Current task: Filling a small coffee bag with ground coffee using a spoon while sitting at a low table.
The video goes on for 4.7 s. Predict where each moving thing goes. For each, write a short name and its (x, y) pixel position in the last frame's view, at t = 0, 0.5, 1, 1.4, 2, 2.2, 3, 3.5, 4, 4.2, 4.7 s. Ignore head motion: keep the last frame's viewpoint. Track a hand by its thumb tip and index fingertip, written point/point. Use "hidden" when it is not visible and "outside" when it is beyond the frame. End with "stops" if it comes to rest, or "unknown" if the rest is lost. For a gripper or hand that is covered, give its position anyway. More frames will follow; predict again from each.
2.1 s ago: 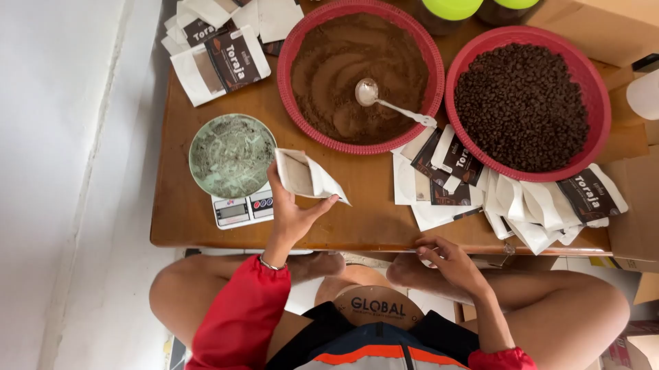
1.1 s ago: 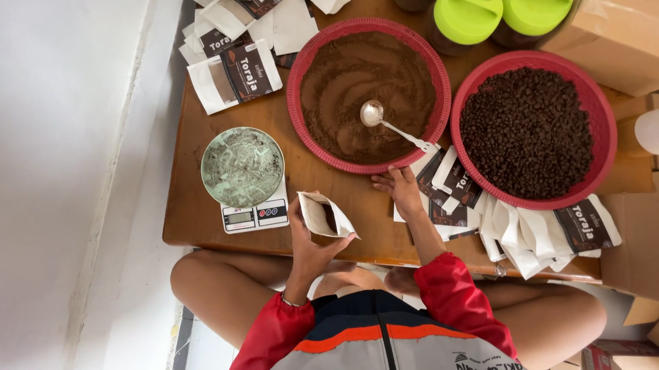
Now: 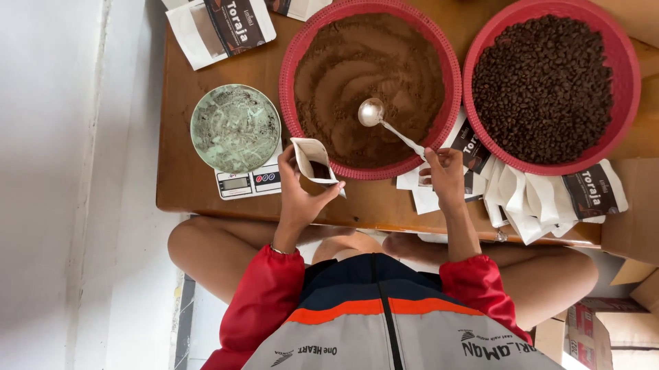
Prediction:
open Toraja coffee pouch: (314, 164) (306, 156) (299, 162) (303, 148) (315, 134) (317, 135) (307, 150) (311, 149) (315, 135) (320, 129) (321, 130)
metal spoon: (392, 129) (377, 117) (377, 117) (377, 117) (377, 117) (377, 117) (408, 61) (391, 33) (394, 59) (384, 87) (359, 126)
left hand: (347, 187)/(300, 146) (342, 177)/(292, 138) (336, 184)/(281, 143) (328, 167)/(281, 130) (336, 158)/(292, 118) (342, 161)/(297, 119) (336, 169)/(285, 128) (338, 169)/(288, 129) (337, 154)/(290, 121) (341, 149)/(294, 116) (345, 151)/(295, 117)
right hand: (429, 150)/(440, 153) (410, 185)/(415, 181) (368, 203)/(363, 187) (524, 125)/(529, 122) (508, 124)/(508, 127) (442, 140)/(448, 144) (435, 90)/(428, 85) (409, 49)/(409, 48) (429, 72)/(421, 68) (432, 103)/(419, 97) (393, 153)/(383, 137)

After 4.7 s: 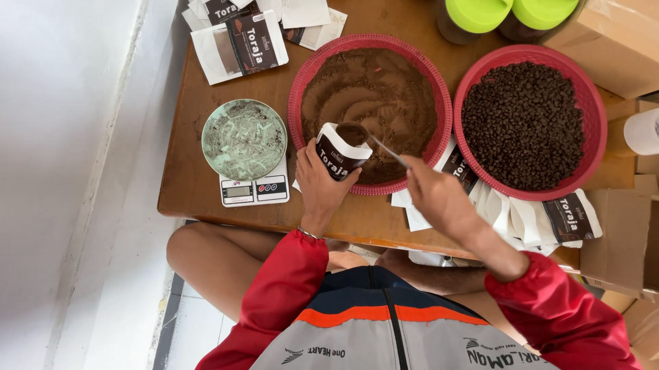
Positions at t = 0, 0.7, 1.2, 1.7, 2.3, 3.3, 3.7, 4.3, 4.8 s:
open Toraja coffee pouch: (341, 151) (337, 156) (324, 188) (325, 196) (327, 191) stops
metal spoon: (383, 147) (406, 145) (430, 169) (428, 148) (433, 165) (396, 169) (397, 177) (395, 163) (368, 170)
left hand: (361, 172)/(317, 137) (361, 170)/(312, 140) (350, 200)/(299, 170) (347, 210)/(306, 175) (348, 209)/(308, 172) (350, 210)/(310, 175) stops
right hand: (411, 174)/(402, 159) (429, 187)/(422, 168) (459, 185)/(444, 177) (448, 176)/(438, 161) (476, 191)/(456, 175) (423, 194)/(413, 184) (425, 201)/(414, 191) (422, 192)/(410, 179) (389, 193)/(378, 182)

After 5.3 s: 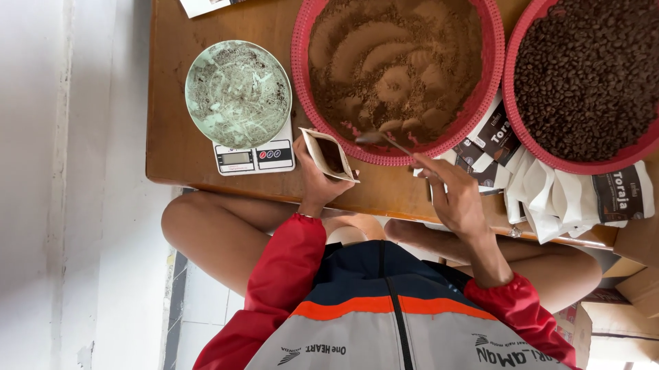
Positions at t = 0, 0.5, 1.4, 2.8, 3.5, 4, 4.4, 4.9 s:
metal spoon: (397, 147) (368, 104) (355, 76) (356, 25) (477, 24) outside outside (472, 8)
right hand: (428, 169)/(413, 155) (394, 130)/(384, 112) (372, 94)/(362, 80) (376, 29)/(368, 26) (522, 18)/(502, 17) (476, 33)/(467, 2) outside (526, 79)/(516, 60)

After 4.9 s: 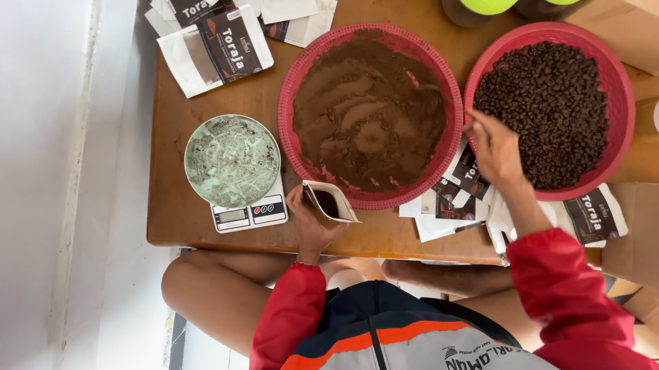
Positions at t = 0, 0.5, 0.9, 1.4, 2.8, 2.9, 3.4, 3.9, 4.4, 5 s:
open Toraja coffee pouch: (328, 203) (325, 199) (328, 200) (327, 202) (329, 193) (329, 191) (336, 177) stops
metal spoon: (417, 75) (461, 110) (437, 144) (457, 125) (421, 88) (401, 86) (414, 104) (350, 105) (412, 69) (367, 125)
left hand: (349, 221)/(305, 185) (351, 219)/(304, 186) (353, 220)/(306, 185) (353, 220)/(306, 187) (352, 210)/(305, 178) stops
right hand: (477, 123)/(464, 109) (498, 125)/(483, 117) (476, 157)/(459, 148) (497, 138)/(481, 130) (450, 92)/(440, 89) (430, 90)/(419, 84) (452, 105)/(435, 101) (370, 85)/(364, 102) (441, 53)/(437, 69) (386, 109)/(389, 130)

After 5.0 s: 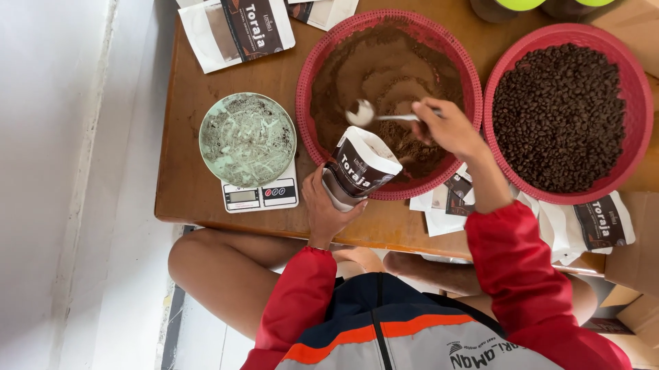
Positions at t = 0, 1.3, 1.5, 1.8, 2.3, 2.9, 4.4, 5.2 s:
metal spoon: (391, 117) (353, 95) (380, 132) (439, 132) (418, 132) (450, 149) (476, 113) (457, 113)
right hand: (413, 103)/(413, 125) (372, 77)/(372, 102) (395, 115)/(404, 138) (471, 138)/(458, 137) (443, 131)/(429, 128) (478, 143)/(466, 149) (505, 120)/(496, 119) (485, 119)/(475, 124)

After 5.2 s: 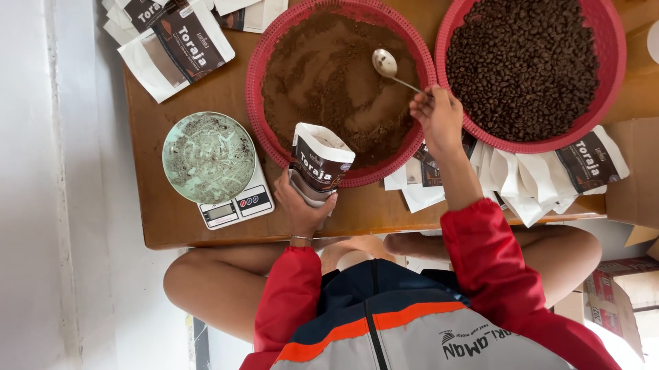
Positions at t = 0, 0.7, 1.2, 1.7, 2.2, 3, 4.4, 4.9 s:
open Toraja coffee pouch: (319, 162) (320, 164) (317, 164) (304, 168) (303, 167) (296, 170) stops
metal spoon: (406, 84) (407, 109) (362, 139) (423, 135) (367, 63) (349, 44) (352, 147) (385, 139)
left hand: (340, 194)/(290, 167) (340, 194)/(290, 166) (337, 194)/(288, 168) (333, 194)/(282, 172) (328, 196)/(282, 175) (322, 198)/(276, 177) (327, 199)/(279, 174) (328, 199)/(281, 174)
right hand: (436, 84)/(426, 91) (441, 115)/(432, 121) (383, 142)/(378, 150) (450, 156)/(436, 148) (382, 51)/(371, 64) (362, 30)/(355, 43) (369, 138)/(370, 150) (414, 131)/(404, 142)

